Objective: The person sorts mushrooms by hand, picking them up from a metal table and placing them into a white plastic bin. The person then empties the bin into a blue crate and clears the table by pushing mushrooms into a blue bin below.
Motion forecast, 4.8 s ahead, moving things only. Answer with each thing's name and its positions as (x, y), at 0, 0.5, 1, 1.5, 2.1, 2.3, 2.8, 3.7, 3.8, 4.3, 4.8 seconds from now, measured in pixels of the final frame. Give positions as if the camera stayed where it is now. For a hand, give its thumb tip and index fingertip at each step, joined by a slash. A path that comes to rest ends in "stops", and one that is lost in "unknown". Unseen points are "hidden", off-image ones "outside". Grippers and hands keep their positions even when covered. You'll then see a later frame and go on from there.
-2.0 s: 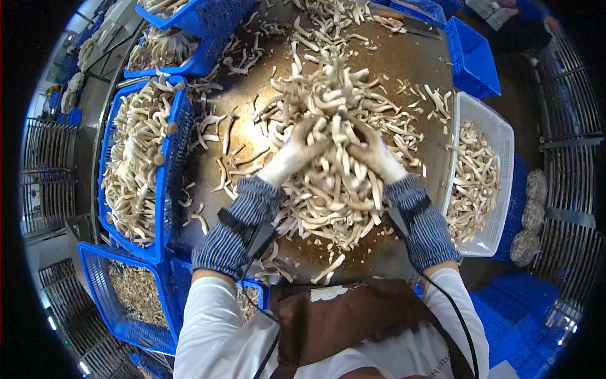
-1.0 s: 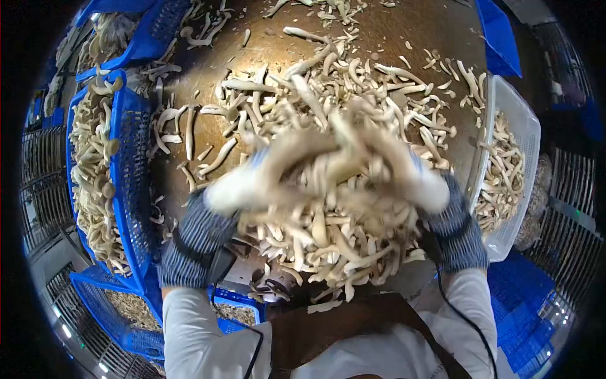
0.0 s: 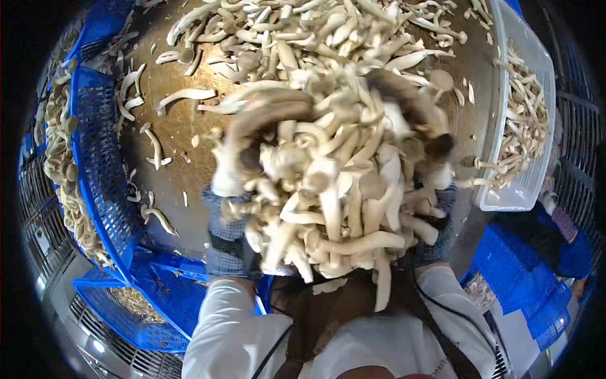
large bunch of mushrooms: (336, 189) (299, 151) (527, 99) (508, 98) (520, 113) stops
pile of loose mushrooms: hidden (317, 41) (317, 41) (317, 41) (317, 41) (317, 41) (317, 41) (317, 41) (317, 41) (317, 41) (322, 120)
left hand: (261, 128)/(251, 100) (293, 129)/(278, 103) (554, 82)/(545, 66) (538, 53)/(531, 47) (501, 152)/(513, 109) (508, 152)/(508, 131) (551, 170)/(565, 146) (445, 107)/(438, 76) (438, 125)/(457, 103) (531, 153)/(525, 107) (338, 267)/(326, 242)
right hand: (439, 128)/(407, 91) (427, 151)/(384, 125) (557, 132)/(538, 113) (562, 92)/(556, 88) (566, 134)/(565, 131) (525, 195)/(534, 172) (496, 185)/(498, 172) (479, 146)/(492, 134) (464, 136)/(479, 122) (551, 175)/(545, 169) (407, 222)/(417, 203)

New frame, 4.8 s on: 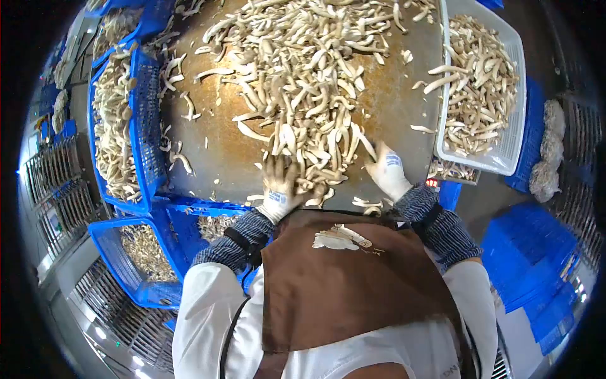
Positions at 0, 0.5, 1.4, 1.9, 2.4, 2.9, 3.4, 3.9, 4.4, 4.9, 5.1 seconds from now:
pile of loose mushrooms: (303, 90) (301, 61) (299, 51) (303, 65) (308, 66) stops
handful of mushrooms: hidden hidden hidden hidden (352, 47) (342, 29) (405, 45) (399, 22) (435, 89) hidden hidden
left hand: (310, 192)/(296, 161) (293, 121)/(284, 90) (215, 28)/(200, 25) (296, 17)/(297, 10) (260, 63)/(265, 43) outside (282, 53)/(278, 46) (218, 46)/(214, 35) (230, 43)/(221, 33) (220, 39)/(214, 24) (227, 30)/(220, 8)
right hand: (365, 158)/(372, 144) (309, 107)/(309, 104) outside (307, 23)/(324, 3) (347, 54)/(353, 41) (339, 39)/(344, 34) (385, 46)/(392, 42) (379, 27)/(377, 29) (443, 70)/(438, 70) (363, 84)/(370, 66) (373, 72)/(379, 60)

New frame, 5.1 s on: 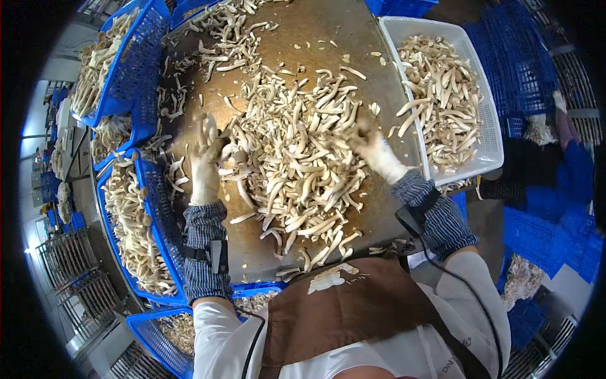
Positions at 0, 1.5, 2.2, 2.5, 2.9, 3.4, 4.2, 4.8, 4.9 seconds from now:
handful of mushrooms: hidden hidden hidden (353, 147) (338, 129) (349, 134) (359, 190) (362, 198) (366, 199)
left hand: (219, 142)/(205, 119) (242, 130)/(221, 133) (318, 159)/(321, 146) (326, 186)/(329, 171) (296, 148)/(292, 139) (301, 172)/(306, 164) (322, 212)/(322, 203) (328, 200)/(325, 190) (328, 205)/(321, 192)
right hand: (349, 144)/(351, 128) (489, 107)/(475, 103) (344, 153)/(351, 139) (348, 168)/(357, 154) (343, 139)/(344, 125) (348, 145)/(341, 135) (356, 207)/(355, 204) (357, 214)/(368, 199) (361, 213)/(373, 199)

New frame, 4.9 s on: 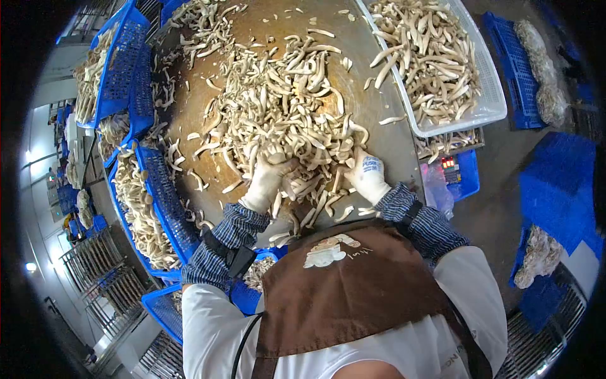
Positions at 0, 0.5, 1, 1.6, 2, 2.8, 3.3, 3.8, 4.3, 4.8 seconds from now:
handful of mushrooms: (345, 154) (358, 160) (450, 97) hidden hidden hidden hidden hidden hidden hidden
handful of mushrooms: hidden hidden hidden hidden hidden (247, 189) (223, 164) (215, 177) (253, 198) (263, 199)
handful of mushrooms: hidden hidden hidden hidden hidden hidden (301, 173) (276, 214) (304, 224) (292, 195)
left hand: (292, 159)/(288, 148) (332, 161)/(340, 162) (410, 132)/(412, 99) (240, 212)/(218, 208) (255, 190)/(232, 183) (255, 191)/(243, 177) (229, 174)/(222, 169) (220, 186)/(214, 178) (253, 207)/(247, 198) (260, 206)/(253, 192)
right hand: (340, 169)/(352, 155) (352, 154)/(352, 149) (445, 92)/(449, 87) (409, 71)/(407, 65) (375, 39)/(378, 21) (327, 88)/(319, 71) (300, 176)/(298, 167) (279, 212)/(278, 208) (305, 220)/(299, 215) (295, 214)/(298, 208)

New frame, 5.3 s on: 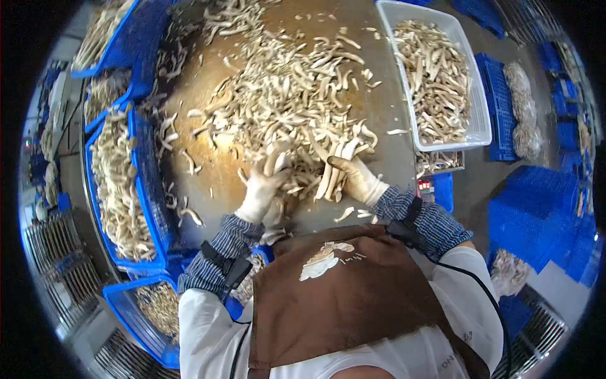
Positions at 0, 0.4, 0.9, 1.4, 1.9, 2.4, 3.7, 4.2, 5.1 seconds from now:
pile of loose mushrooms: (289, 104) (289, 104) (289, 104) (284, 108) (285, 110) (285, 127) (283, 135) stops
handful of mushrooms: (275, 161) (453, 103) hidden hidden hidden hidden hidden hidden hidden
handful of mushrooms: (335, 168) (433, 132) hidden hidden hidden hidden hidden hidden hidden
handful of mushrooms: hidden hidden hidden hidden hidden hidden (259, 155) (259, 142) (225, 123)
left hand: (286, 171)/(275, 154) (461, 121)/(451, 99) (246, 139)/(235, 136) (274, 148)/(257, 140) (214, 108)/(201, 105) (275, 107)/(265, 94) (263, 170)/(258, 162) (268, 162)/(264, 140) (227, 138)/(223, 115)
right hand: (330, 159)/(326, 149) (452, 116)/(438, 109) (463, 102)/(470, 99) (302, 145)/(318, 118) (330, 57)/(345, 48) (281, 112)/(286, 83) (342, 187)/(336, 140) (348, 150)/(345, 116) (353, 141)/(357, 128)

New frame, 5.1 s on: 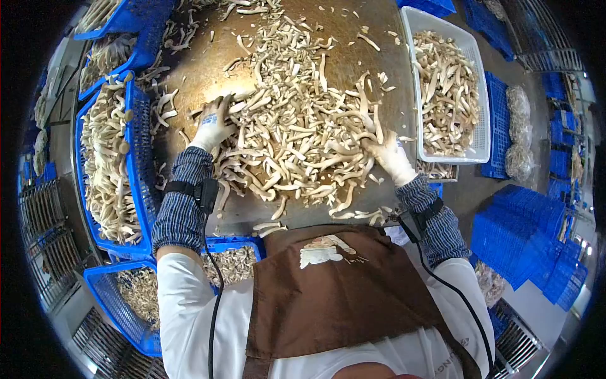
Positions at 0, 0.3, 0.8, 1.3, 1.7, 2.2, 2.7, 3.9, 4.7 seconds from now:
handful of mushrooms: (230, 106) (230, 108) (193, 127) (190, 132) (205, 151) (234, 84) (168, 128) (459, 106) hidden
handful of mushrooms: (373, 128) (371, 138) (338, 150) (368, 86) (367, 125) (363, 130) (378, 128) (447, 137) hidden
left hand: (230, 122)/(229, 97) (227, 128)/(223, 112) (205, 125)/(203, 126) (198, 137)/(192, 128) (214, 157)/(207, 151) (239, 90)/(230, 88) (176, 131)/(176, 132) (467, 115)/(463, 115) (319, 165)/(329, 145)
right hand: (366, 144)/(371, 131) (366, 150)/(378, 125) (337, 154)/(341, 144) (363, 92)/(369, 84) (364, 133)/(374, 122) (359, 137)/(369, 131) (374, 140)/(377, 116) (450, 132)/(450, 131) (443, 128)/(443, 134)

